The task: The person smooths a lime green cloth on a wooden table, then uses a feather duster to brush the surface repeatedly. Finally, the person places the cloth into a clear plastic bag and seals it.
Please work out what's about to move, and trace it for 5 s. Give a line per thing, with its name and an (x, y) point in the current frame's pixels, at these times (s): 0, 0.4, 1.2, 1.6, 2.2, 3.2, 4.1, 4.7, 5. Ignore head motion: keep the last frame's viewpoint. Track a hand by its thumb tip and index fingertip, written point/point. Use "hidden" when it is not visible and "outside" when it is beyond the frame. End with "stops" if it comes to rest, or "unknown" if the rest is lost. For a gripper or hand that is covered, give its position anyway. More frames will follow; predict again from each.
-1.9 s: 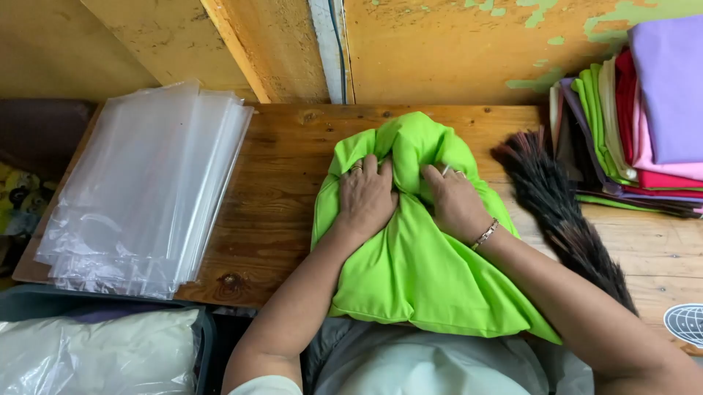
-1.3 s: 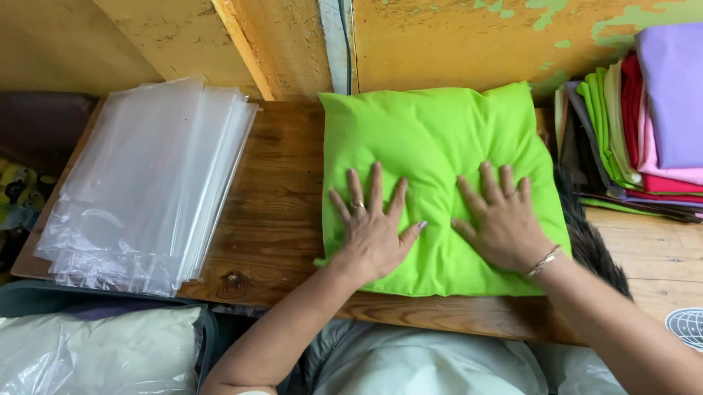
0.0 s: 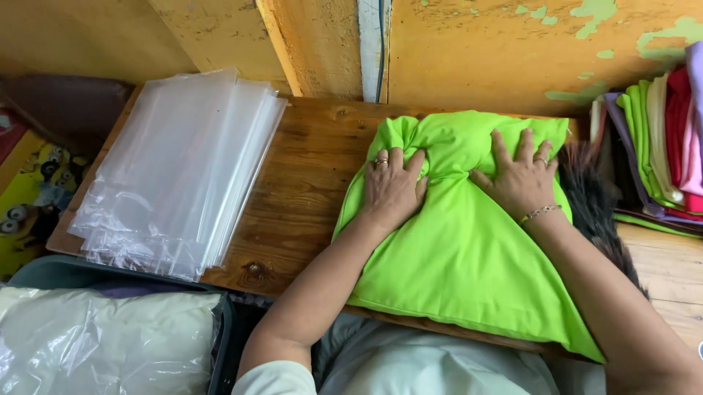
lime green cloth cushion: (461, 225) (470, 221) (478, 211) (445, 198) (467, 200) (467, 242) (478, 228) (476, 232) (469, 234)
left hand: (424, 181)/(420, 156) (417, 167)/(415, 151) (424, 290)/(419, 251) (455, 269)/(439, 277) (419, 203)/(414, 163) (446, 231)/(453, 196) (482, 265)/(471, 200) (488, 181)/(455, 150) (459, 194)/(446, 157)
right hand: (468, 173)/(497, 135) (511, 163)/(519, 146) (492, 330)/(489, 251) (558, 212)/(534, 194) (479, 247)/(483, 193) (484, 161)/(493, 142) (470, 271)/(487, 209) (471, 185)/(487, 147) (481, 174)/(491, 148)

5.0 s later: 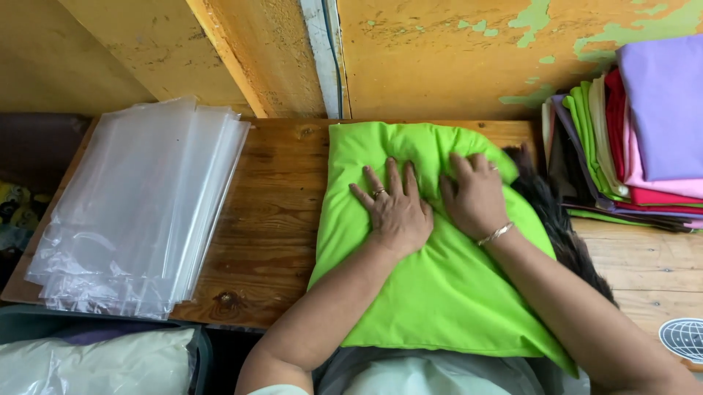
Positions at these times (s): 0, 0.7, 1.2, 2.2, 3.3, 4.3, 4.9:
lime green cloth cushion: (437, 241) (439, 240) (434, 240) (430, 234) (432, 234) (424, 237) (435, 227)
left hand: (422, 204)/(408, 167) (435, 213)/(427, 173) (421, 192)/(391, 153) (404, 201)/(416, 176) (387, 231)/(367, 207) (392, 194)/(380, 170) (398, 182)/(389, 153)
right hand: (444, 181)/(450, 155) (466, 178)/(475, 149) (448, 187)/(473, 147) (453, 192)/(451, 157) (483, 255)/(482, 208) (416, 191)/(419, 158) (436, 174)/(456, 134)

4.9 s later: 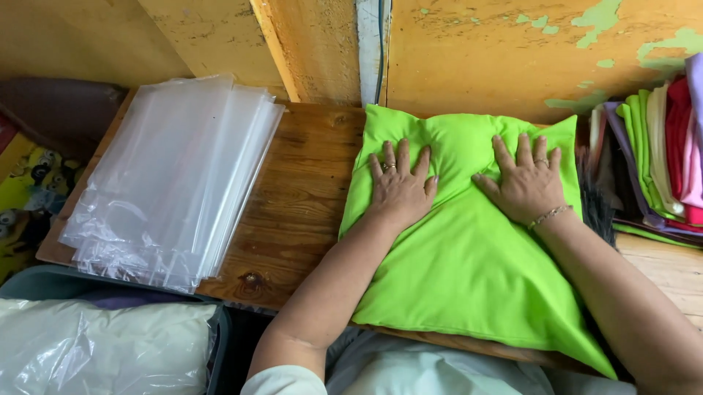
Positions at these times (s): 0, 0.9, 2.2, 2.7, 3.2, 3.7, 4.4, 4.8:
lime green cloth cushion: (467, 230) (469, 237) (461, 251) (454, 239) (458, 252) (433, 210) (463, 207) (444, 225)
left hand: (433, 181)/(425, 151) (429, 181)/(419, 153) (396, 292)/(388, 251) (431, 185)/(431, 169) (438, 205)/(432, 176) (380, 179)/(366, 197) (448, 203)/(425, 164) (399, 209)/(389, 180)
right hand: (473, 177)/(497, 137) (494, 183)/(505, 161) (504, 309)/(510, 263) (451, 185)/(460, 157) (468, 210)/(470, 187) (512, 260)/(497, 252) (496, 198)/(512, 165) (601, 270)/(648, 296)

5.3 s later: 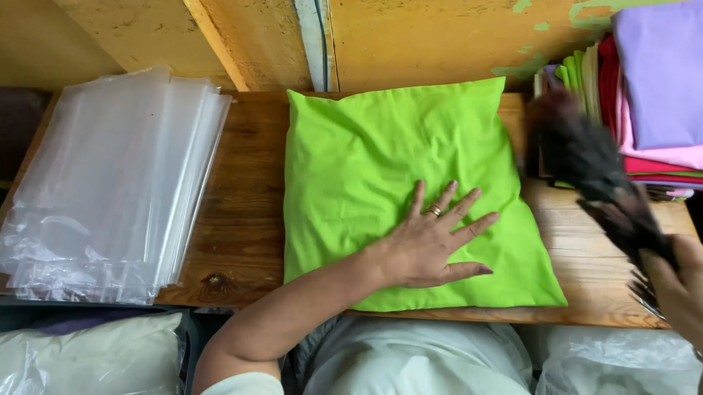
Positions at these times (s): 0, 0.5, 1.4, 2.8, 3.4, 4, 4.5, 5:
lime green cloth cushion: (409, 200) (411, 196) (408, 194) (392, 217) (399, 209) (394, 212) (401, 216) (403, 215)
dark feather duster: (599, 181) (470, 145) (369, 215) (400, 126) (503, 124) (482, 138) (455, 119) (473, 141)
left hand: (488, 271)/(500, 214) (427, 247)/(405, 189) (429, 253)/(418, 203) (478, 290)/(490, 264) (390, 208)/(362, 164) (354, 213)/(335, 196) (413, 231)/(378, 187) (419, 240)/(398, 189)
right hand: (645, 250)/(645, 249) (536, 203)/(535, 165) (473, 237)/(448, 203) (488, 141)/(482, 101) (546, 186)/(536, 158) (507, 204)/(520, 195) (496, 194)/(499, 155) (523, 200)/(511, 168)

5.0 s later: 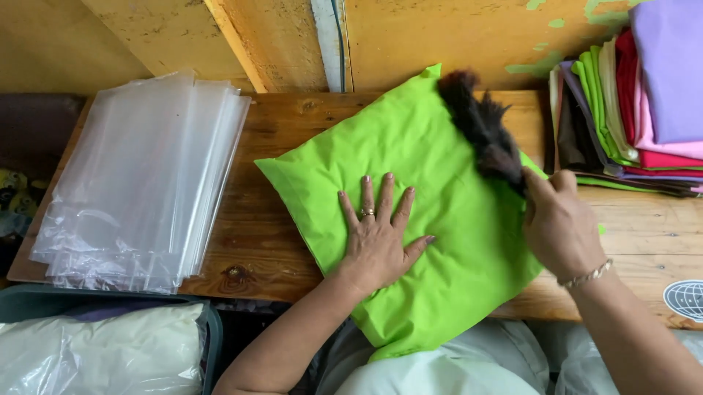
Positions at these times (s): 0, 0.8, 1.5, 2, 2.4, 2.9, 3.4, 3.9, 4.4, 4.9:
lime green cloth cushion: (415, 211) (405, 216) (421, 210) (423, 207) (424, 208) (410, 210) (426, 220) (426, 223) (449, 225) (448, 226)
dark feather duster: (485, 132) (485, 151) (418, 194) (396, 215) (530, 139) (444, 144) (425, 168) (443, 204) (375, 221) (437, 161)
left hand: (431, 236)/(411, 185) (371, 257)/(375, 254) (417, 221)/(383, 168) (421, 227)/(394, 188) (416, 224)/(391, 185) (398, 221)/(392, 232) (403, 197)/(375, 161) (361, 193)/(365, 193) (434, 245)/(407, 193) (428, 235)/(388, 184)
right hand: (536, 199)/(525, 168) (537, 227)/(540, 205) (509, 241)/(484, 204) (496, 265)/(463, 225) (558, 213)/(569, 203) (532, 199)/(518, 164) (506, 230)/(485, 195) (501, 279)/(504, 231) (475, 276)/(443, 233) (518, 249)/(501, 208)

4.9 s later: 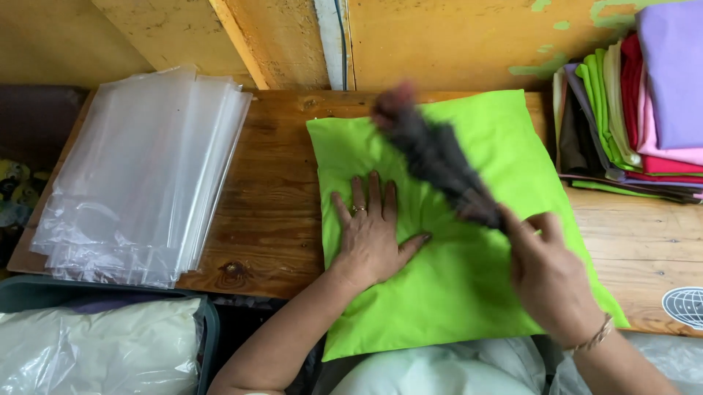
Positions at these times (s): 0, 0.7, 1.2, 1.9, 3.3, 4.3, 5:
lime green cloth cushion: (448, 225) (444, 227) (456, 230) (455, 223) (437, 221) (438, 218) (432, 219)
dark feather duster: (437, 159) (490, 179) (412, 122) (407, 234) (495, 137) (427, 221) (490, 176)
left hand: (428, 234)/(388, 182) (397, 205)/(387, 211) (441, 246)/(423, 223) (422, 243)/(411, 201) (412, 220)/(384, 169) (405, 224)/(384, 171) (381, 208)/(369, 206)
right hand: (518, 248)/(501, 207) (545, 252)/(554, 219) (480, 187)/(472, 154) (511, 279)/(475, 241) (565, 204)/(549, 172) (519, 299)/(504, 257) (560, 249)/(561, 219)

